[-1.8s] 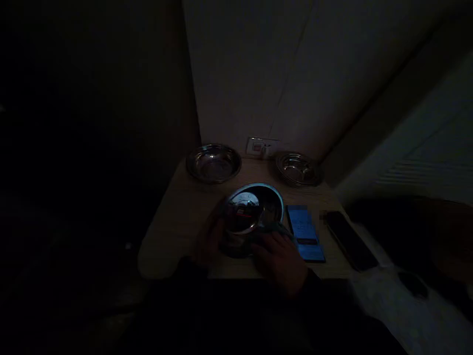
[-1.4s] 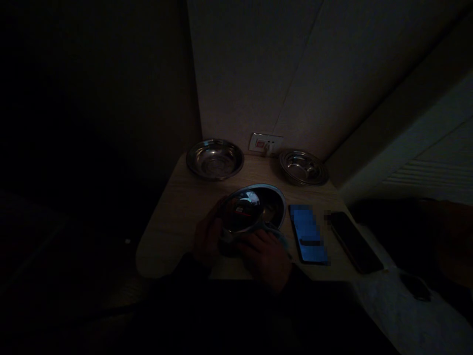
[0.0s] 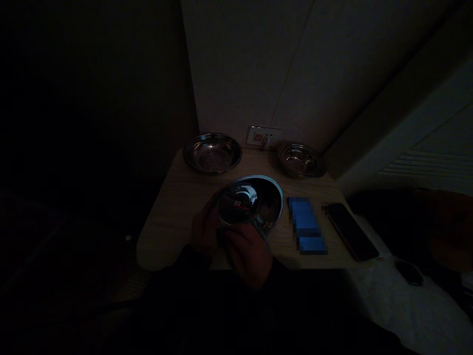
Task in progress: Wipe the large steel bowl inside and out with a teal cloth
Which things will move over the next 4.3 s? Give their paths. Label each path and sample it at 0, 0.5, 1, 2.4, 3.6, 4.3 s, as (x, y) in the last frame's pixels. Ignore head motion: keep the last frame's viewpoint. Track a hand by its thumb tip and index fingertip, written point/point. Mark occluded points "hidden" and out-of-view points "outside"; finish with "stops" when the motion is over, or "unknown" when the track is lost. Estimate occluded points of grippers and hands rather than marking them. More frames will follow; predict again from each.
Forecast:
teal cloth: (244, 229) (249, 224) (239, 212) (263, 230) (267, 220) (254, 218)
right hand: (230, 240)/(223, 236) (235, 240)/(231, 238) (229, 227)/(226, 228) (244, 250)/(236, 240) (247, 236)/(244, 236) (235, 238)/(234, 236)

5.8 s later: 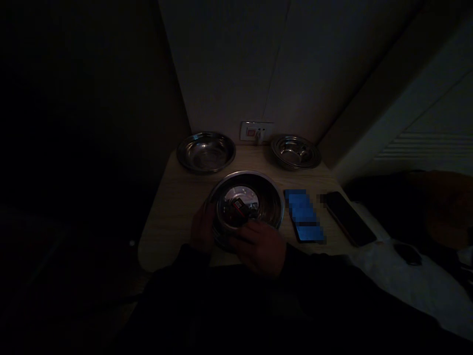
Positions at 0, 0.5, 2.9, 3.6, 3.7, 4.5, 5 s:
teal cloth: (238, 235) (260, 230) (251, 214) (255, 221) (256, 216) (239, 218) (271, 216)
left hand: (211, 200)/(223, 200) (213, 202)/(224, 198) (210, 203)/(221, 212) (211, 203)/(218, 213) (212, 202)/(219, 214) (214, 206)/(222, 206) (218, 212)/(221, 196)
right hand: (236, 250)/(228, 242) (242, 254)/(234, 245) (222, 226)/(221, 225) (233, 232)/(234, 238) (233, 231)/(232, 235) (223, 228)/(219, 229) (266, 227)/(262, 219)

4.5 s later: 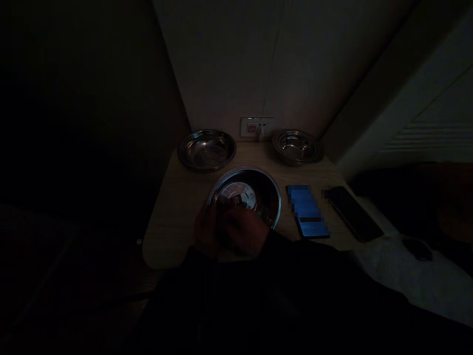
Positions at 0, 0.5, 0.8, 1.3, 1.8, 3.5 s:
large steel bowl: (243, 206) (246, 206) (248, 207) (247, 206) (250, 207) (253, 204)
teal cloth: (242, 213) (275, 210) (271, 216) (268, 209) (273, 211) (275, 208)
left hand: (216, 201)/(224, 202) (220, 207)/(223, 191) (221, 210)/(223, 189) (223, 210)/(224, 192) (226, 214)/(226, 191) (230, 211)/(227, 189)
right hand: (226, 224)/(222, 224) (270, 221)/(265, 214) (260, 237)/(254, 225) (253, 227)/(250, 227) (253, 229)/(248, 226) (255, 223)/(249, 225)

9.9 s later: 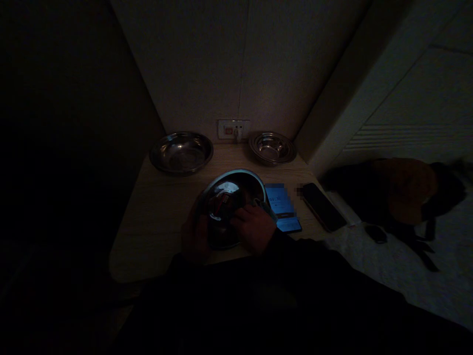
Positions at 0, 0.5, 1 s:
teal cloth: (253, 207) (249, 226) (235, 224)
left hand: (204, 211)/(206, 194) (205, 198)/(210, 189) (200, 209)/(208, 203)
right hand: (236, 227)/(232, 226) (234, 253)/(226, 238) (226, 247)/(217, 234)

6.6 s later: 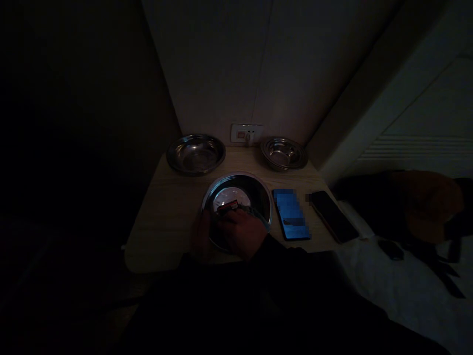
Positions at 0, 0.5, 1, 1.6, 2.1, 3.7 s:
teal cloth: (242, 213) (247, 213) (235, 218) (239, 217) (230, 229) (264, 227)
right hand: (226, 229)/(222, 228) (235, 234)/(232, 236) (231, 233)/(224, 231) (232, 228)/(228, 231) (229, 236)/(222, 236) (251, 253)/(240, 247)

